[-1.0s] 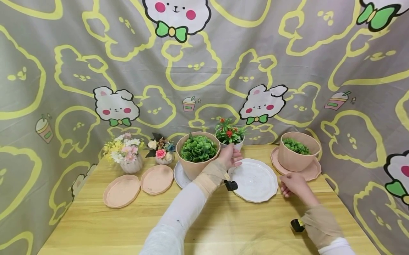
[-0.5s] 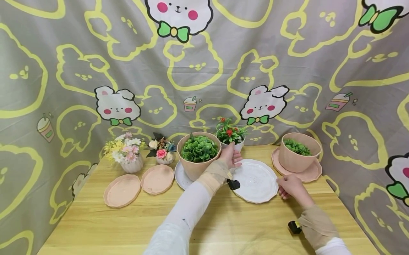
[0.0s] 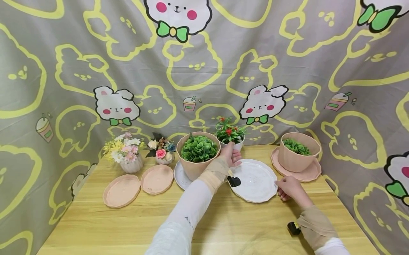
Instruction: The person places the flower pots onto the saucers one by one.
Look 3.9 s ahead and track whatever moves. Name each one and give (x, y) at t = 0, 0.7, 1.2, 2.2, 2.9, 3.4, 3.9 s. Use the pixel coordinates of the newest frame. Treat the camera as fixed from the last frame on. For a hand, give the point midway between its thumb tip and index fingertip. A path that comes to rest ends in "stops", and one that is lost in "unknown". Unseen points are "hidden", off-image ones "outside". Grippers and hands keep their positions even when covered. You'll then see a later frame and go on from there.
white pot with red flowers: (231, 137) (232, 137) (236, 137) (243, 140) (247, 142) (253, 149) (255, 154)
left hand: (237, 148) (238, 147) (240, 147) (244, 149) (244, 150) (247, 157) (247, 163)

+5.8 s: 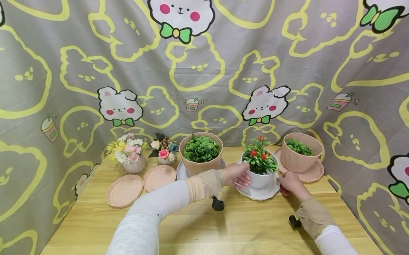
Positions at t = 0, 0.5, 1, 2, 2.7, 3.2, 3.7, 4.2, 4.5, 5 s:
left hand: (251, 176) (252, 176) (252, 178) (238, 172) (230, 168) (218, 161) (205, 159) (190, 157) (185, 158) (175, 156)
right hand: (281, 184) (281, 184) (281, 184) (287, 179) (294, 173) (298, 169) (302, 166) (303, 163) stops

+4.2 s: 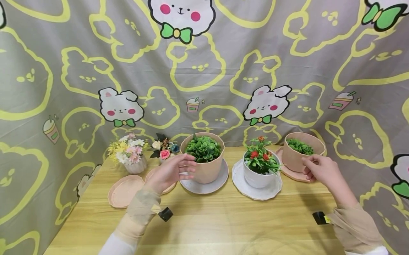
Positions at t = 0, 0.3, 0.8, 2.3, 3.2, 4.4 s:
left hand: (191, 158) (186, 158) (176, 157) (139, 156) (133, 157) (143, 165)
right hand: (305, 163) (304, 162) (302, 162) (275, 162) (252, 169) (235, 185)

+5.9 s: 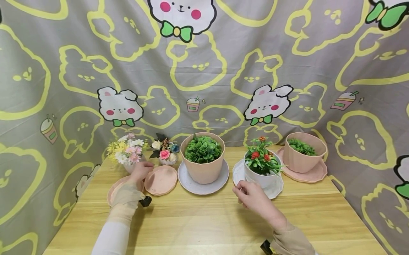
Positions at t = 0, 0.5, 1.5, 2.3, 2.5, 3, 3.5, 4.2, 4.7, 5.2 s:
small pink saucer: (160, 180) (161, 180) (162, 186) (164, 194) (165, 197) (168, 201) (171, 204) stops
left hand: (151, 168) (154, 170) (158, 175) (160, 182) (160, 184) (162, 189) (164, 192) (161, 185) (158, 178) (158, 167)
right hand: (234, 194) (232, 197) (222, 204) (215, 208) (213, 208) (208, 209) (200, 209) (193, 206) stops

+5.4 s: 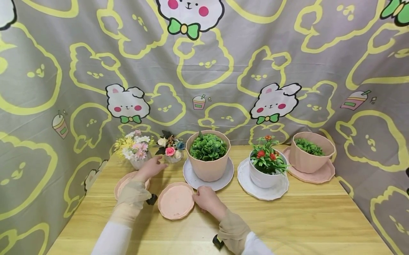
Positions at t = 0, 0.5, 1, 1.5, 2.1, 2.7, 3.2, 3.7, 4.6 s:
small pot of pink, blue and cream roses: (171, 149) (171, 149) (171, 149) (172, 149) (172, 149) (173, 149) (171, 150) (168, 151) (167, 158)
left hand: (164, 161) (163, 157) (166, 156) (170, 153) (170, 153) (171, 150) (169, 152) (166, 153) (163, 162)

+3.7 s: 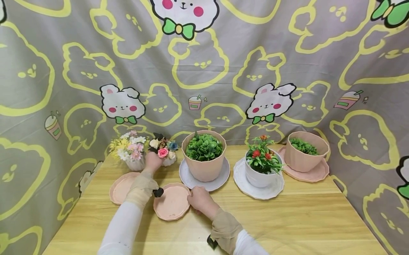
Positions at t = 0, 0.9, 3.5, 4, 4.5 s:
left hand: (162, 153) (159, 163) unknown

